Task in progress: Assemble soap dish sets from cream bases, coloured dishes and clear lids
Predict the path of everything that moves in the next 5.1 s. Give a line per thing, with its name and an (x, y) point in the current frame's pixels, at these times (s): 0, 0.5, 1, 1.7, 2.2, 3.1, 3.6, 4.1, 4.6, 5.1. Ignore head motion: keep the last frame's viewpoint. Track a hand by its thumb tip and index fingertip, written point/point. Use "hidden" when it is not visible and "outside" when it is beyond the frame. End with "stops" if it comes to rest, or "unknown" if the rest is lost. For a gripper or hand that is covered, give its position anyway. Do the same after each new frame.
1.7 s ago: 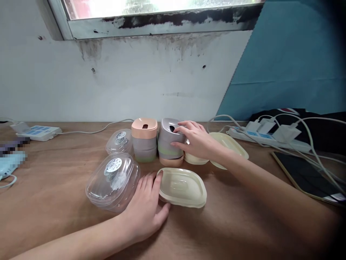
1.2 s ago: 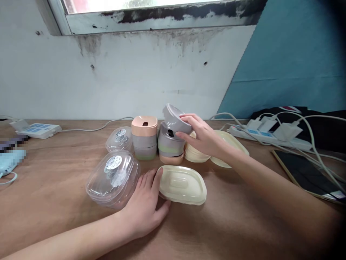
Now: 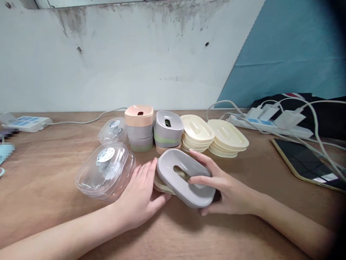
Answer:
cream soap dish base: (161, 186) (177, 194) (181, 198) (179, 177) (177, 176) (177, 176) (178, 177) (179, 177) (179, 178) (177, 180)
grey slotted soap dish: (185, 178) (182, 174) (183, 177) (181, 178) (180, 178) (179, 178) (180, 179) (183, 180) (182, 180) (181, 184)
clear lid with sticker: (105, 168) (105, 168) (105, 168) (105, 168) (105, 168) (111, 162) (130, 165) (155, 168) (157, 166) (180, 178)
left hand: (167, 192)/(160, 160) (163, 188)/(158, 155) (165, 191)/(161, 159) (164, 196)/(165, 174) (164, 187)/(162, 157) (122, 157)/(106, 147) unknown
right hand: (200, 212)/(188, 186) (204, 195)/(188, 161) (199, 201)/(186, 161) (199, 198)/(191, 155) (199, 197)/(188, 156) (199, 198)/(188, 156) (201, 198)/(188, 157) (202, 199)/(188, 158) (201, 199)/(188, 157) (200, 199)/(191, 152)

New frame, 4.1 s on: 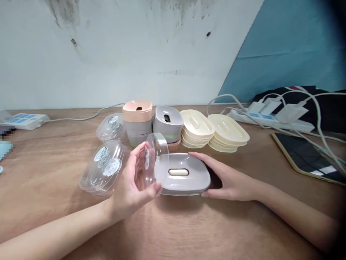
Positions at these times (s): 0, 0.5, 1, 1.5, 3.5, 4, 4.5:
grey slotted soap dish: (182, 175) (182, 175) (181, 180) (178, 180) hidden hidden hidden
clear lid with sticker: (155, 163) (156, 161) (179, 173) (180, 173) hidden hidden hidden
left hand: (162, 181)/(147, 144) (159, 174)/(150, 146) (175, 196)/(176, 166) (176, 197)/(178, 166) (174, 205)/(174, 180) stops

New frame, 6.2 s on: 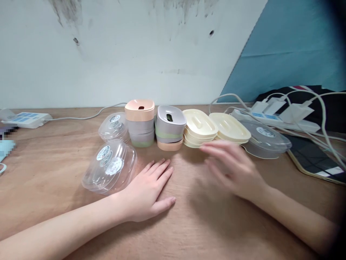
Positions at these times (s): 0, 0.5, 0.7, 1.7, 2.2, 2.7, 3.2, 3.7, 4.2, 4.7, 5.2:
cream soap dish base: (230, 127) (226, 126) (226, 127) (181, 174) (179, 179) stops
grey slotted soap dish: (171, 118) (171, 118) (171, 118) (171, 118) (171, 118) (171, 118) (171, 118) (171, 118) (168, 118) (171, 115) (222, 138)
left hand: (175, 201)/(173, 169) (174, 201)/(172, 169) (174, 201)/(172, 169) (172, 188)/(163, 146) (172, 200)/(173, 162) (172, 199)/(172, 164) (170, 199)/(172, 163) (171, 197)/(172, 163) (172, 198)/(172, 165) stops
right hand: (208, 161)/(198, 151) (230, 140)/(228, 134) (231, 141)/(229, 135) (208, 192)/(202, 187) (199, 194)/(189, 157) (199, 196)/(185, 161) (201, 196)/(186, 160) (196, 137)/(193, 110) (174, 134)/(171, 124) (173, 128)/(168, 117) (215, 170)/(215, 147)

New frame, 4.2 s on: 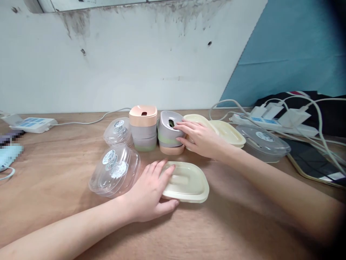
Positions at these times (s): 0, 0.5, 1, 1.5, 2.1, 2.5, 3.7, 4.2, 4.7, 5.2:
cream soap dish base: (184, 181) (184, 181) (185, 182) (181, 184) (171, 186) (176, 193) (180, 175) stops
grey slotted soap dish: (171, 123) (173, 121) (223, 143) (198, 167) (192, 174) (188, 175) (183, 177) stops
clear lid with sticker: (114, 168) (114, 168) (114, 168) (114, 168) (114, 168) (114, 168) (114, 168) (124, 160) (114, 164) (112, 157)
left hand: (176, 202)/(175, 169) (177, 201)/(175, 168) (177, 202)/(176, 167) (175, 201)/(176, 165) (176, 200)/(166, 154) (177, 199)/(168, 156) (174, 197)/(171, 169) (134, 167)/(127, 163) (122, 167)/(111, 154) (122, 162)/(107, 143)
right hand: (177, 139)/(173, 129) (176, 133)/(170, 122) (218, 173)/(216, 151) (209, 196)/(200, 171) (207, 205)/(194, 182) (206, 199)/(192, 185) (200, 202)/(185, 166) (199, 199)/(186, 157) stops

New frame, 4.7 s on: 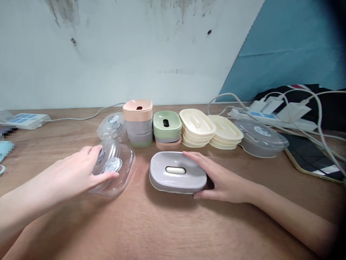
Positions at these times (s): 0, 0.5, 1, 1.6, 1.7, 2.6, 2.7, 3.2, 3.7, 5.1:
cream soap dish base: (176, 170) (176, 170) (178, 172) (179, 172) (179, 172) (179, 176) (179, 175) (179, 175) (178, 174) (269, 112)
grey slotted soap dish: (178, 173) (178, 172) (180, 174) (180, 175) (181, 175) (183, 178) (183, 178) (184, 178) (182, 179) (276, 118)
clear lid with sticker: (107, 160) (104, 154) (174, 157) (172, 159) (174, 161) (183, 172) (183, 172) (184, 172) (183, 171) (285, 100)
left hand: (115, 163)/(104, 150) (114, 158)/(99, 139) (179, 183)/(168, 145) (174, 178)/(163, 146) (176, 182)/(168, 150) (181, 203)/(186, 168) (181, 203)/(184, 168) (180, 202)/(187, 170) (182, 198)/(183, 165) (173, 189)/(172, 155)
right hand: (193, 194)/(181, 152) (194, 193)/(182, 153) (198, 192)/(188, 148) (199, 191)/(189, 148) (199, 192)/(191, 146) (202, 199)/(192, 154) (202, 199)/(192, 153) (201, 193)/(193, 157) (200, 194)/(189, 157) (259, 142)/(310, 96)

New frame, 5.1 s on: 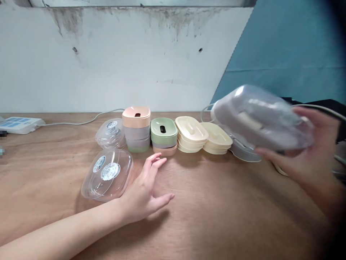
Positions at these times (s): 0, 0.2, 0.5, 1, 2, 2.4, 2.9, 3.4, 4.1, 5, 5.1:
grey slotted soap dish: (258, 128) (260, 127) (252, 135) (252, 135) (253, 138) stops
clear lid with sticker: (263, 113) (263, 117) (254, 127) (254, 127) stops
cream soap dish base: (217, 136) (217, 136) (217, 136) (217, 136) (217, 136) (217, 136) (217, 136) (216, 135) (217, 130) (171, 176) (173, 177)
right hand: (245, 149)/(282, 110) (247, 134)/(284, 113) (240, 141)/(268, 125) (238, 141)/(279, 121) (179, 194)/(166, 173) (179, 195)/(166, 173) (179, 193)/(166, 178) (217, 147)/(223, 130) (222, 143)/(221, 137) (193, 189)/(184, 182) (193, 191)/(182, 174)

